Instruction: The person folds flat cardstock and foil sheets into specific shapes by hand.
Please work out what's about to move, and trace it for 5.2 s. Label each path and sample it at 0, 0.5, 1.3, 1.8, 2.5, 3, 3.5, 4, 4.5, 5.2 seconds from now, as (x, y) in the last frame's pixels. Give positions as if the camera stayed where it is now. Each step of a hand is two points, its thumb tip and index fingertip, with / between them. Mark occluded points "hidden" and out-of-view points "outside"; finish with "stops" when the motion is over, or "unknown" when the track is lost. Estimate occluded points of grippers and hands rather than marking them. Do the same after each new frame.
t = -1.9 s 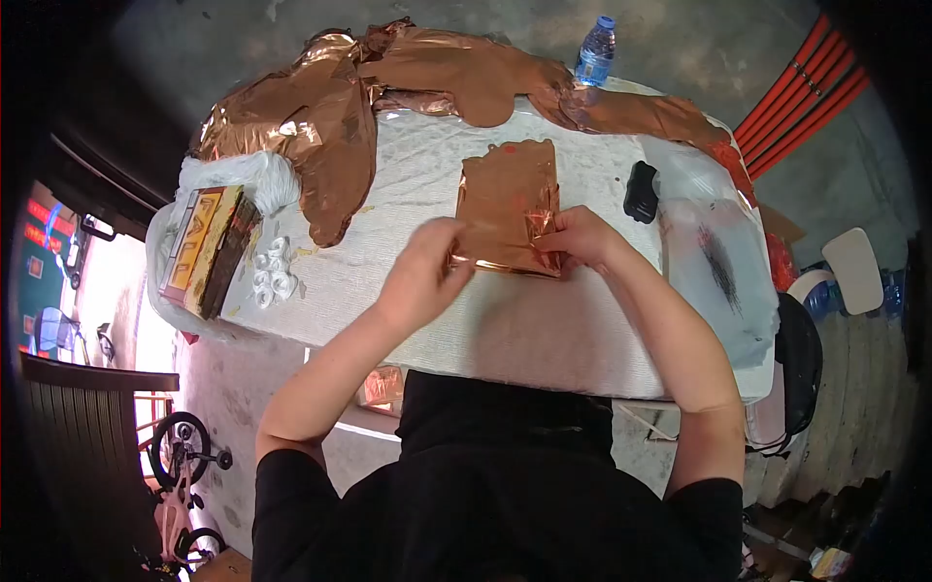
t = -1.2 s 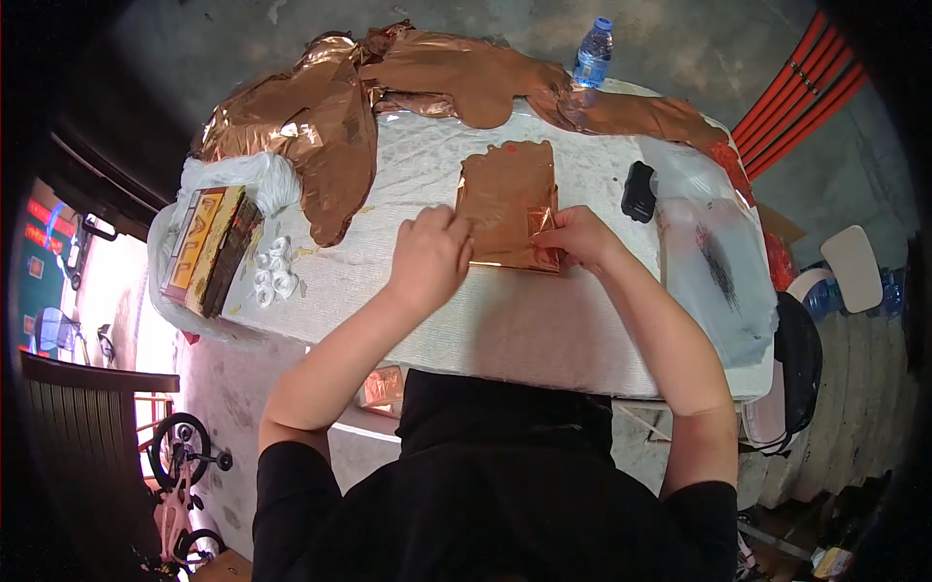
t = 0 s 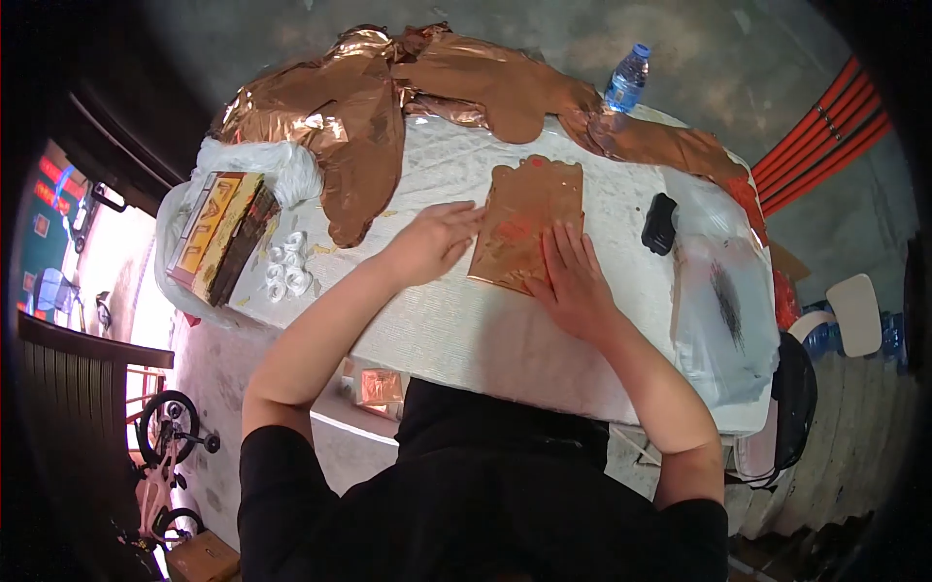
left hand: (458, 239)/(479, 222) (480, 234)/(494, 213) (509, 218)/(514, 207) (535, 265)/(550, 223) (534, 267)/(553, 230) (535, 267)/(552, 235) (535, 268)/(554, 238) (536, 250)/(548, 220) (491, 198)/(479, 178) (493, 219)/(479, 221)
right hand: (531, 280)/(550, 229) (532, 281)/(551, 231) (528, 283)/(549, 233) (593, 253)/(589, 234) (580, 265)/(574, 249) (563, 232)/(571, 240) (571, 217)/(586, 219) (565, 212)/(579, 214) (570, 216)/(583, 220) (561, 229)/(566, 229)

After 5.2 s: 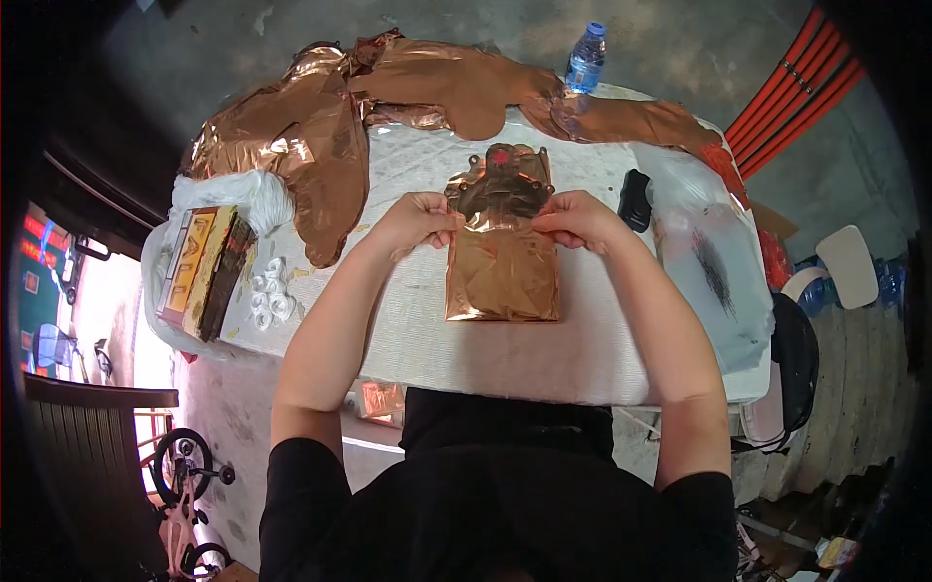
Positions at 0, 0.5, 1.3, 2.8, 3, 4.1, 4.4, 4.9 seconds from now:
folded copper foil sheet: (501, 237) (505, 281) (506, 281) (490, 282) stops
left hand: (463, 220)/(450, 223) (447, 249)/(459, 237) (475, 306)/(502, 274) (422, 259)/(433, 246) (435, 254)/(453, 243) stops
right hand: (534, 220)/(539, 219) (546, 256)/(540, 245) (545, 261)/(538, 254) (498, 292)/(507, 236) (497, 291)/(507, 236) unknown

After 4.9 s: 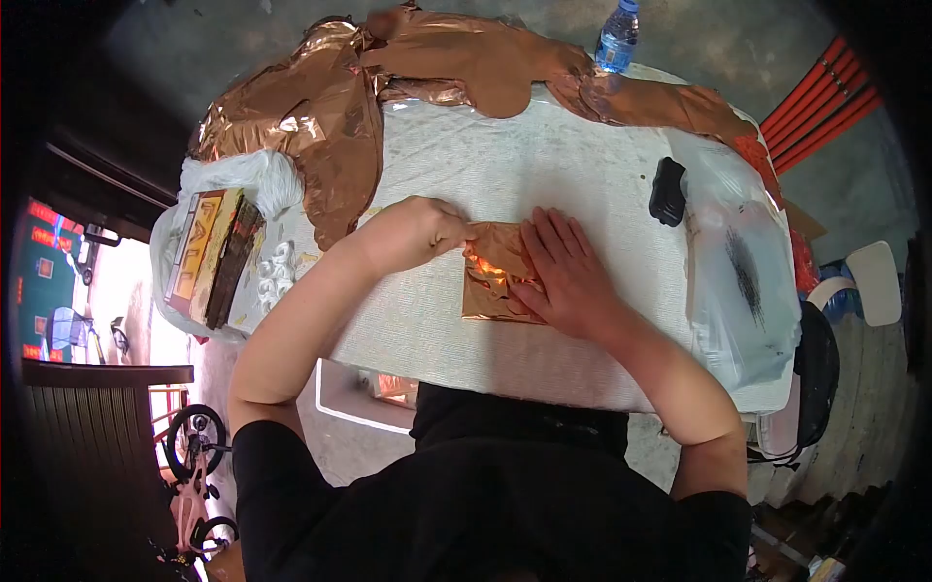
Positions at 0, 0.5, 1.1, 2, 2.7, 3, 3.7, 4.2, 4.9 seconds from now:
left hand: (457, 246)/(470, 236) (458, 247)/(474, 235) (453, 260)/(465, 247) (448, 272)/(477, 251) (455, 245)/(474, 232) (456, 246)/(471, 231) (464, 254)/(471, 238) (449, 255)/(479, 236) (441, 267)/(477, 244)

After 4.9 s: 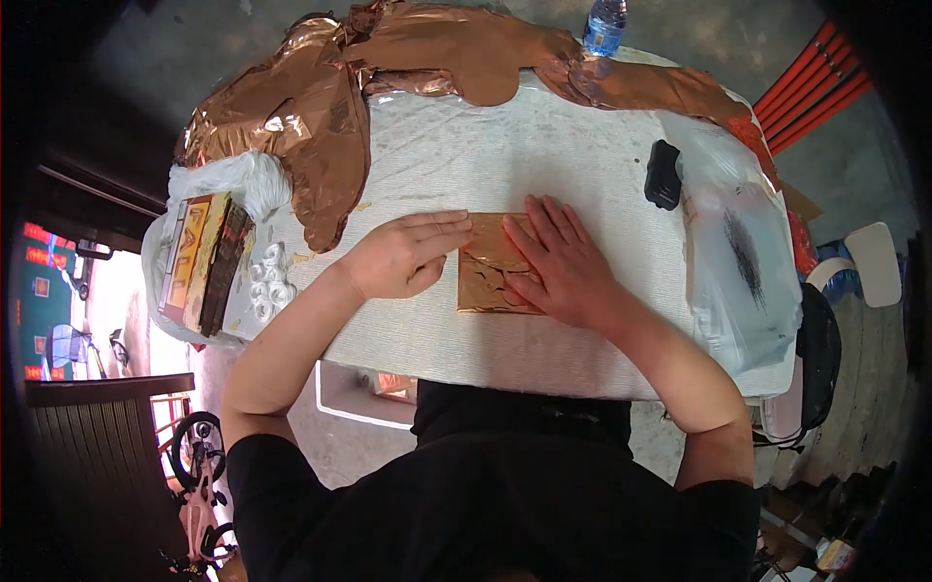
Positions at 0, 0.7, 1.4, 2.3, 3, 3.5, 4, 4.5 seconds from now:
folded copper foil sheet: (507, 263) (509, 322) (519, 348) (524, 202) (527, 203) (524, 206) stops
left hand: (434, 260)/(470, 235) (451, 362)/(475, 314) (442, 365)/(462, 345) (456, 250)/(474, 250) (210, 259)/(207, 265) (197, 244)/(197, 250) (217, 249)/(212, 254) (224, 239)/(218, 234)

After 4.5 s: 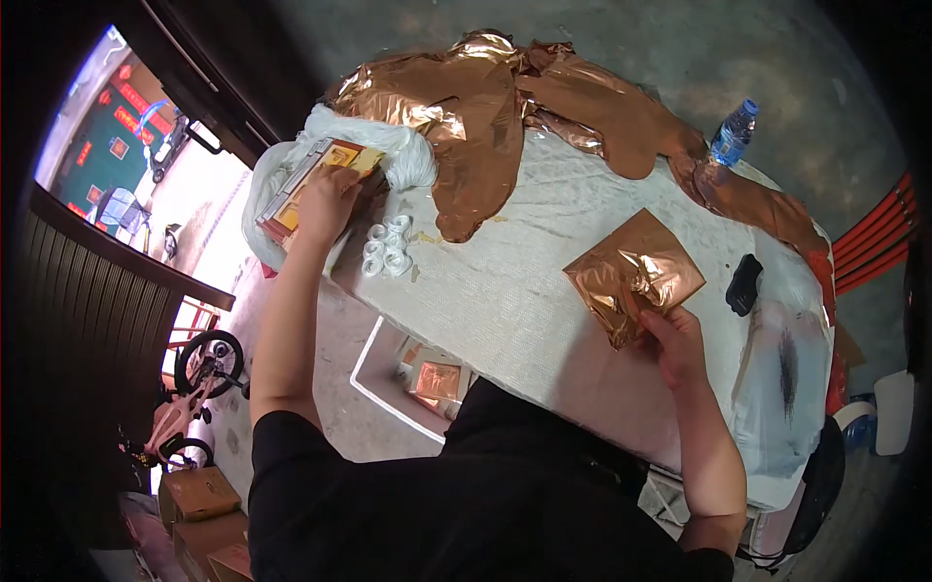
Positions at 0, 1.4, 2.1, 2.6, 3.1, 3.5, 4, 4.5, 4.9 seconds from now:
folded copper foil sheet: (633, 274) (662, 263) (678, 258) (653, 273) (623, 292) (638, 271) (614, 308) (622, 313) (622, 314)
printed cardstock with gray back: (322, 189) (568, 304) (568, 304) (573, 303) (595, 342) (608, 313) stops
small white ribbon coil: hidden hidden (552, 290) (581, 301) (597, 309) (610, 316) hidden hidden hidden
left hand: (361, 188)/(356, 181) (397, 219)/(392, 213) (551, 278)/(549, 273) (525, 307)/(540, 280) (561, 348)/(565, 305) (567, 364)/(574, 313) (524, 319)/(533, 300) (606, 339)/(630, 297) (603, 344)/(630, 298)
right hand: (646, 309)/(640, 304) (674, 304)/(668, 304) (689, 296)/(683, 298) (672, 308)/(666, 307) (645, 317)/(638, 325) (663, 300)/(658, 308) (640, 326)/(642, 336) (641, 333)/(643, 320) (647, 333)/(671, 284)

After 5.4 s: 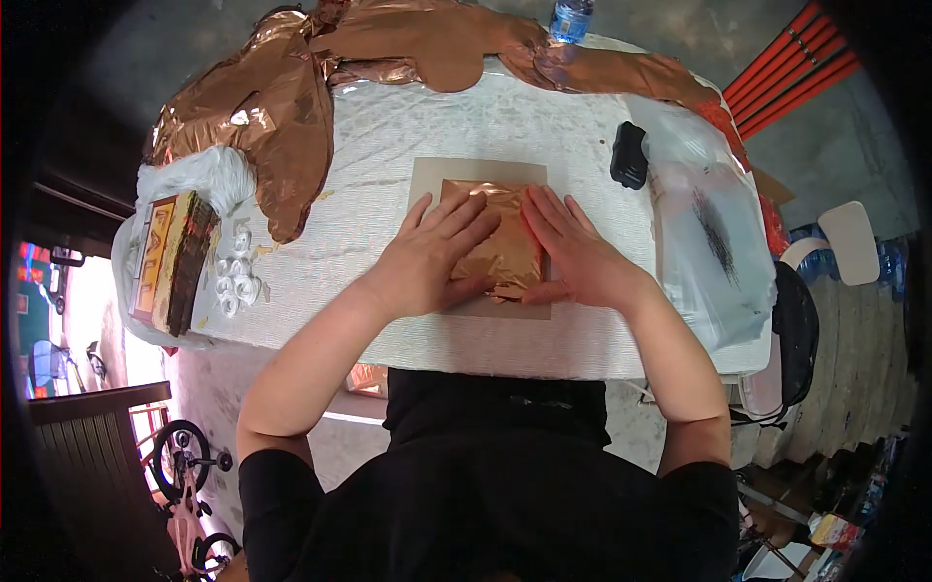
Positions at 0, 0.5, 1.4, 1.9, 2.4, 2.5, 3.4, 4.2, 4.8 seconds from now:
left hand: (483, 283)/(492, 218) (489, 299)/(504, 228) (523, 299)/(517, 290) (503, 310)/(517, 299) (505, 307)/(509, 297) (502, 302)/(507, 292) (471, 314)/(478, 300) (519, 301)/(516, 291) (467, 313)/(486, 298)
right hand: (526, 297)/(528, 201) (514, 241)/(510, 194) (516, 241)/(509, 193) (513, 244)/(510, 194) (512, 246)/(510, 194) (511, 246)/(511, 194) (506, 249)/(511, 195) (518, 243)/(513, 193) (496, 267)/(511, 192)

